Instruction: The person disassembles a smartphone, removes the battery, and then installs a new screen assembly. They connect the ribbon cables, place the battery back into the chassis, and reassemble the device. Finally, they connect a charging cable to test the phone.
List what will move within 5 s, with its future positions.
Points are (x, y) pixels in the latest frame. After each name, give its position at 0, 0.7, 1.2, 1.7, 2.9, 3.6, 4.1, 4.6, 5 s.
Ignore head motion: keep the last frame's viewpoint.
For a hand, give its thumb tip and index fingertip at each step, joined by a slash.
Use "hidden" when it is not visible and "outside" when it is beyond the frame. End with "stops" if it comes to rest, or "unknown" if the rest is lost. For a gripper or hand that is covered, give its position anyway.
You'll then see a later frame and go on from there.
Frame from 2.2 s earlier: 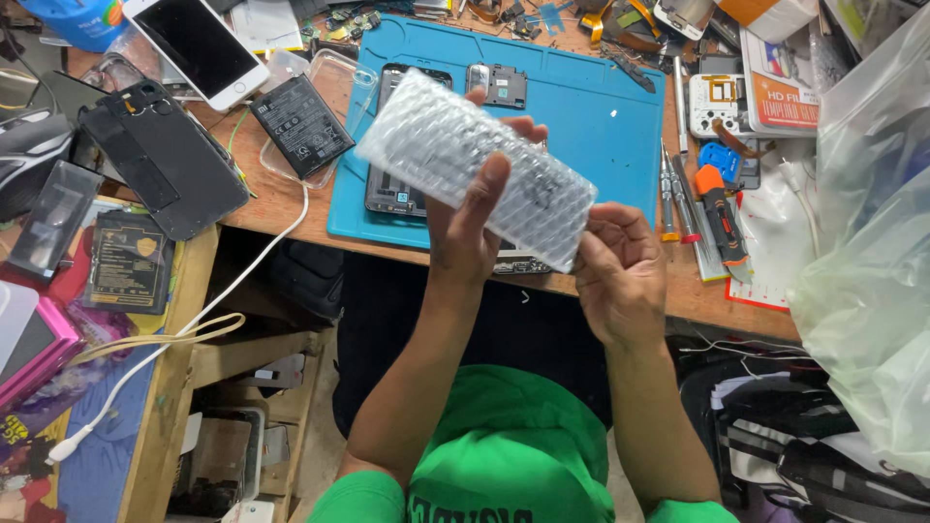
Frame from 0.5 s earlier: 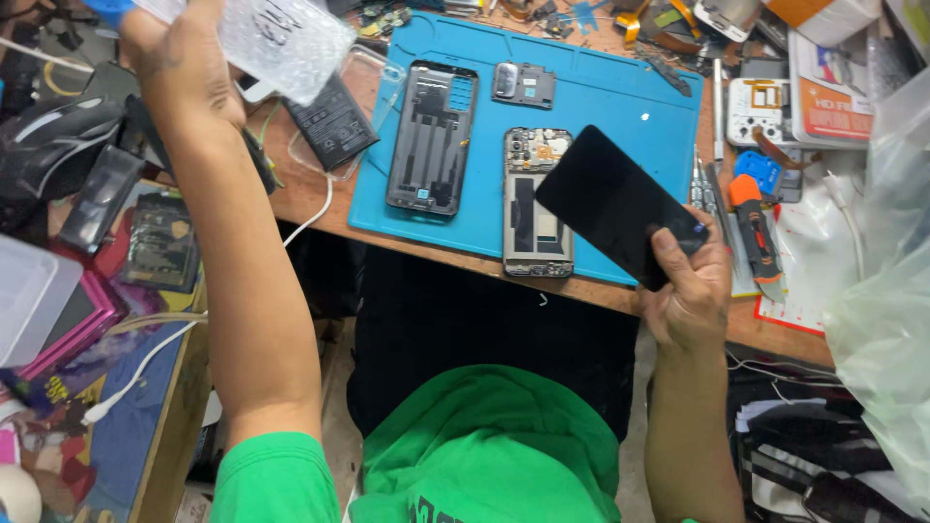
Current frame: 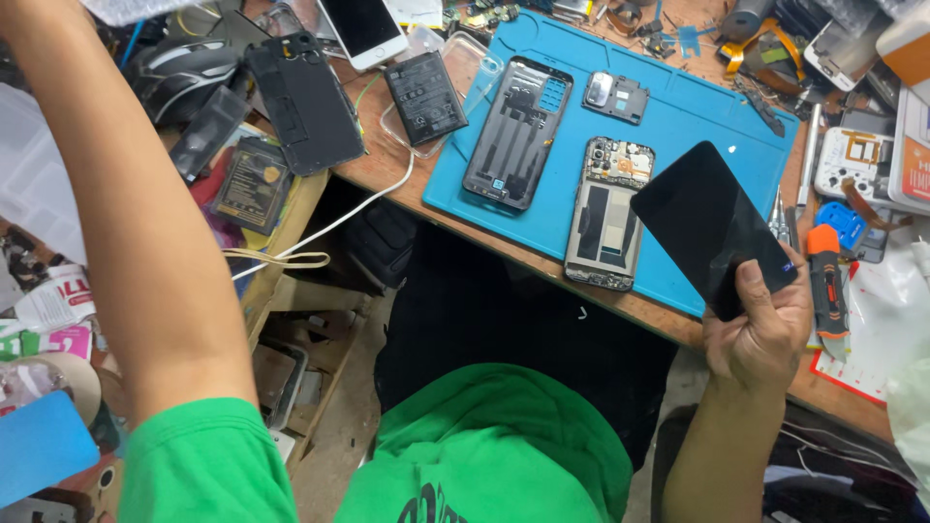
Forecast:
bubble wrap sleeve: (138, 9) (188, 4) stops
replacement screen with ribbon cable: (712, 230) (728, 274) (767, 250) (787, 251) (816, 301) (837, 271) (760, 236) (759, 244) (771, 250)
phone chassis with circuit board: (609, 214) (609, 214) (609, 214) (609, 214) (627, 192) (646, 188) (634, 170) (637, 158) (649, 164)
left hand: outside (675, 182)/(650, 147) (713, 319)/(701, 242) (755, 339)/(725, 188) (657, 218)/(641, 139) (662, 170)/(653, 117) (628, 157)/(631, 102) (637, 161)/(634, 107) (656, 169)/(651, 116)
right hand: (752, 263)/(771, 240) (775, 278)/(796, 262) (773, 255)/(817, 205) (781, 305)/(764, 216) (835, 347)/(800, 260) (840, 319)/(822, 236) (744, 279)/(777, 204) (734, 292)/(788, 220) (760, 300)/(809, 229)

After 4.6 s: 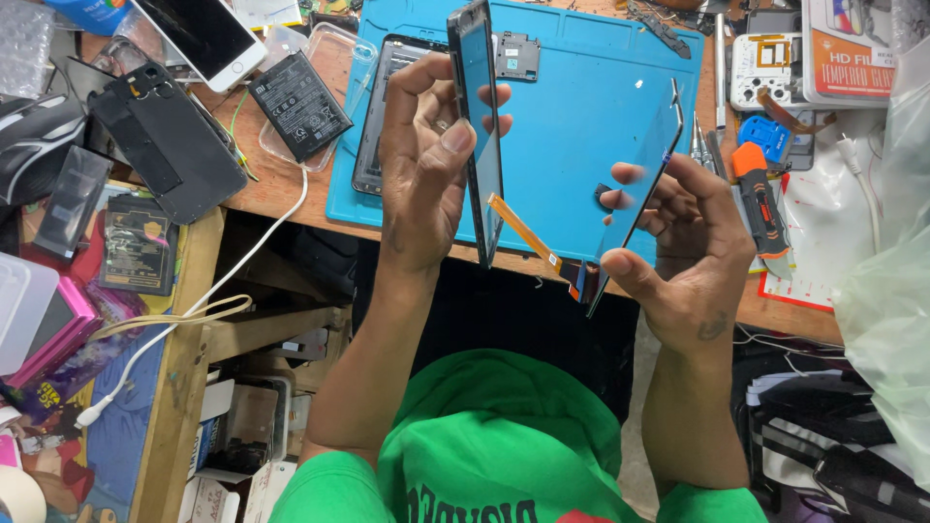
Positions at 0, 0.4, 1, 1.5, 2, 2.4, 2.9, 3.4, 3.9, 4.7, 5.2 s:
replacement screen with ribbon cable: (635, 198) (648, 202) (740, 219) (712, 222) (709, 214) (706, 219) (704, 222) (699, 223) (712, 234) (721, 222) (643, 211)
phone chassis with circuit board: (477, 134) (492, 136) (527, 158) (511, 188) (509, 192) (509, 192) (509, 192) (509, 192) (511, 189) (531, 161) (521, 138)
left hand: (470, 139)/(462, 76) (494, 143)/(485, 81) (555, 175)/(534, 129) (550, 209)/(539, 150) (633, 321)/(674, 269) (639, 327)/(680, 286) (643, 332)/(662, 303) (631, 335)/(656, 314) (559, 210)/(535, 132) (560, 181)/(554, 142) (513, 119)/(514, 67)
right hand: (612, 258)/(665, 162) (638, 262)/(690, 167) (819, 250)/(739, 179) (795, 247)/(711, 171) (768, 243)/(693, 166) (759, 248)/(685, 170) (757, 259)/(682, 177) (762, 259)/(681, 175) (775, 269)/(704, 184) (768, 250)/(706, 174) (617, 265)/(667, 181)

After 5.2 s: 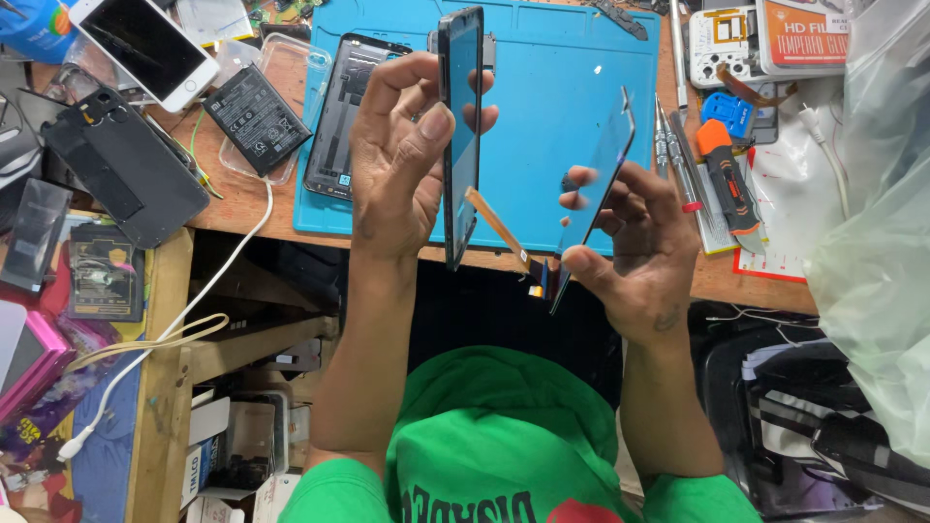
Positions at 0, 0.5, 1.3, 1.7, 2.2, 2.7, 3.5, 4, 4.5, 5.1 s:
replacement screen with ribbon cable: (593, 200) (596, 200) (578, 170) (578, 162) (560, 162) (539, 162) (534, 159) (533, 167) (524, 165) (527, 156)
phone chassis with circuit board: (461, 138) (473, 134) (498, 145) (497, 153) (493, 156) (508, 161) (517, 159) (523, 167) (515, 165) (514, 156)
left hand: (446, 120)/(445, 68) (470, 134)/(461, 83) (514, 155)/(479, 106) (506, 169)/(471, 112) (493, 179)/(467, 117) (515, 187)/(483, 126) (528, 186)/(495, 131) (533, 194)/(502, 140) (528, 188)/(499, 138) (547, 193)/(496, 149)
right hand: (571, 257)/(615, 168) (570, 264)/(619, 173) (556, 236)/(607, 135) (550, 233)/(604, 128) (533, 244)/(596, 123) (513, 246)/(573, 125) (515, 243)/(558, 131) (515, 248)/(542, 150) (509, 246)/(528, 162) (512, 230)/(525, 197)

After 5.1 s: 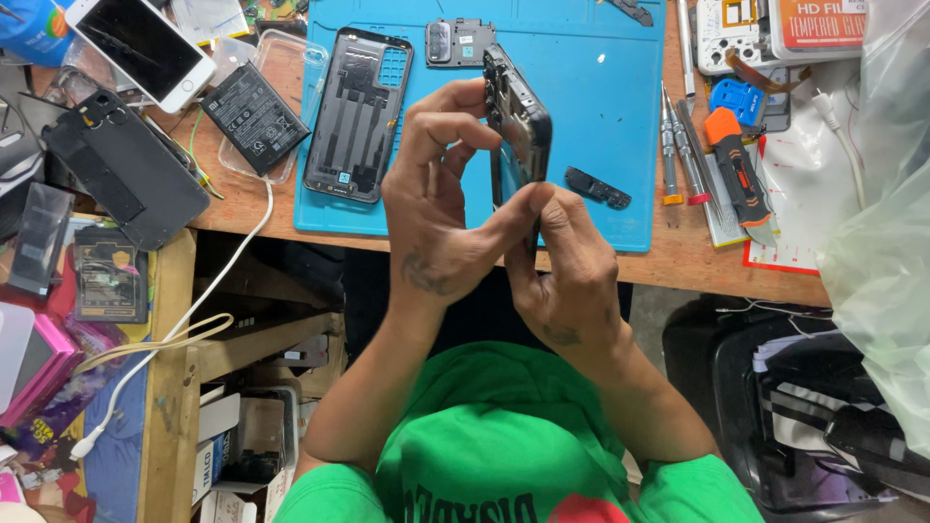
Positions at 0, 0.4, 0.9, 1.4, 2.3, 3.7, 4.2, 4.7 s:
replacement screen with ribbon cable: (529, 153) (547, 167) (540, 217) (533, 220) hidden hidden hidden hidden
phone chassis with circuit board: (516, 153) (545, 177) (539, 226) (532, 228) (539, 192) (483, 187) (480, 183) (487, 171)
left hand: (549, 191)/(496, 146) (537, 201)/(459, 145) (544, 240)/(536, 205) (534, 233)/(524, 203) (521, 219)/(506, 162) (488, 233)/(476, 184) (484, 231)/(475, 184) (483, 236)/(477, 195)
right hand: (515, 227)/(528, 194) (532, 218)/(538, 196) (527, 235)/(531, 222) (520, 237)/(525, 219) (525, 245)/(530, 216) (532, 261)/(515, 196) (520, 270)/(521, 189) (517, 266)/(533, 179)

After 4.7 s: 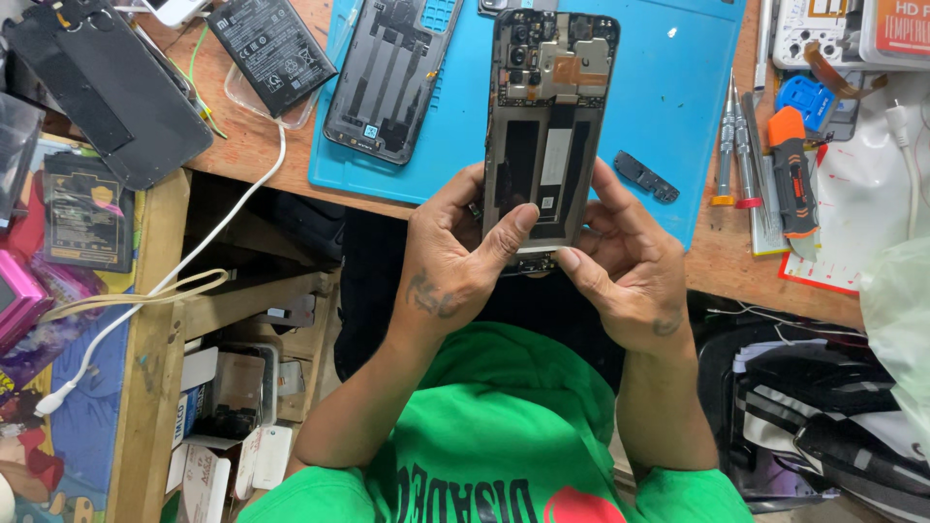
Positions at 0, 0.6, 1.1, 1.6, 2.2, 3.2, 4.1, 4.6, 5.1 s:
left hand: (535, 216)/(528, 168) (546, 255)/(516, 169) (543, 254)/(520, 178) (541, 251)/(520, 176) (541, 257)/(514, 166) (533, 254)/(506, 159) (529, 260)/(504, 149) (528, 256)/(507, 150) (531, 253)/(509, 152)

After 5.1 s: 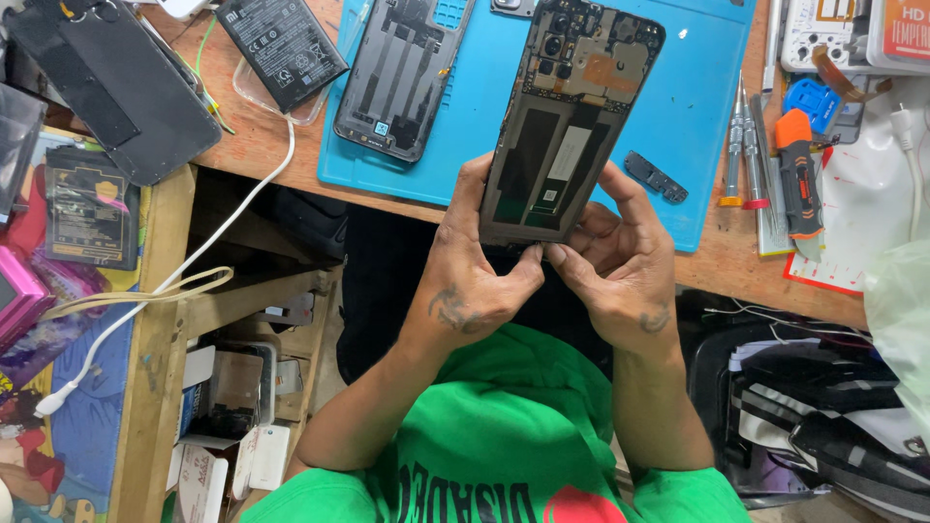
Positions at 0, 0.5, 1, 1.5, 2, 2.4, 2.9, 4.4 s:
phone chassis with circuit board: (565, 131) (563, 131) (566, 131) (557, 147) (520, 200) (543, 219) (545, 219) (573, 230)
left hand: (537, 251)/(517, 149) (535, 249)/(518, 150) (538, 251)/(523, 154) (536, 238)/(526, 172) (515, 196)/(517, 163) (528, 219)/(533, 178) (545, 225)/(536, 184) (554, 267)/(561, 211)
right hand: (553, 247)/(591, 156) (555, 248)/(592, 152) (556, 246)/(594, 153) (562, 261)/(587, 162) (567, 243)/(587, 173) (565, 201)/(575, 170) (589, 229)/(606, 226) (594, 226)/(669, 164)

